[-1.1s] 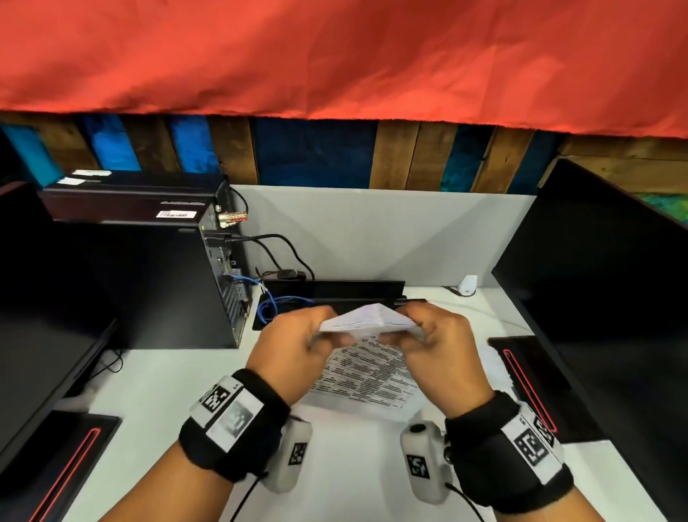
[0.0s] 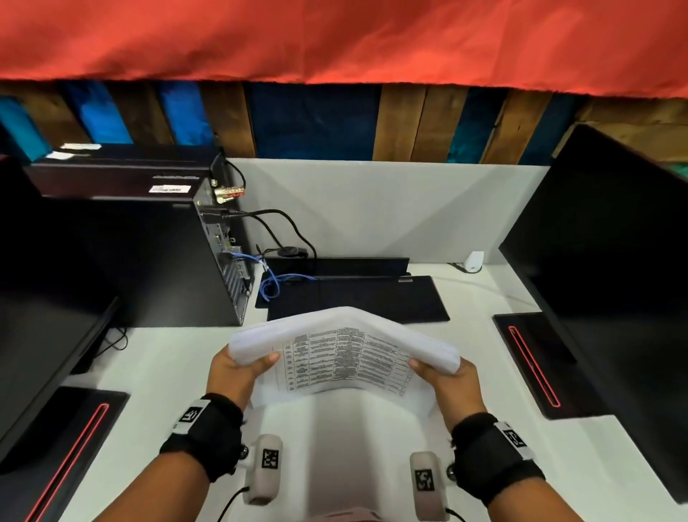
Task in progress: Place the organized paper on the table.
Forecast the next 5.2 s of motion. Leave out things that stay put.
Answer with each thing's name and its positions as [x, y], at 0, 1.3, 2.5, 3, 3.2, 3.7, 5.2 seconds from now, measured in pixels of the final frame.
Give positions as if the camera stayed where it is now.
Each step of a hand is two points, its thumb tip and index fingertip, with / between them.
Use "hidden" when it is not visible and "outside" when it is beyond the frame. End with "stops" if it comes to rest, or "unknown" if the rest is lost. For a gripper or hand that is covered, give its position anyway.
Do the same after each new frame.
stack of printed white paper: [344, 353] [338, 350] [344, 347] [339, 343] [341, 345] [341, 346] [473, 410]
left hand: [279, 357]/[270, 336] [250, 311]/[248, 306] [264, 346]/[263, 333] [274, 338]/[259, 320] [257, 319]/[252, 309] [273, 353]/[258, 347] [428, 399]/[418, 397]
right hand: [408, 364]/[416, 349] [406, 352]/[402, 331] [424, 348]/[425, 331] [417, 346]/[432, 311] [413, 346]/[404, 324] [423, 352]/[423, 333] [520, 406]/[525, 408]

